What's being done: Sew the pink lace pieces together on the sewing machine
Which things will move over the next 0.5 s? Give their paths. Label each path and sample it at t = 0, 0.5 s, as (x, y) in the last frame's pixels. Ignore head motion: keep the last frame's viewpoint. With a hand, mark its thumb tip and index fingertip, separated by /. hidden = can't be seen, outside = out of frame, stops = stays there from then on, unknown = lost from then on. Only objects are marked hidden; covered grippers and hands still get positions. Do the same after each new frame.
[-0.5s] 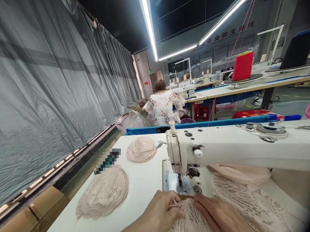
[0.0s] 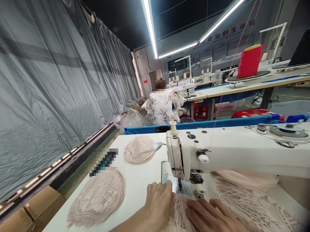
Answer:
pink lace cup piece: (179, 215) (183, 207)
left hand: (169, 195)/(171, 197) (179, 197)/(178, 194)

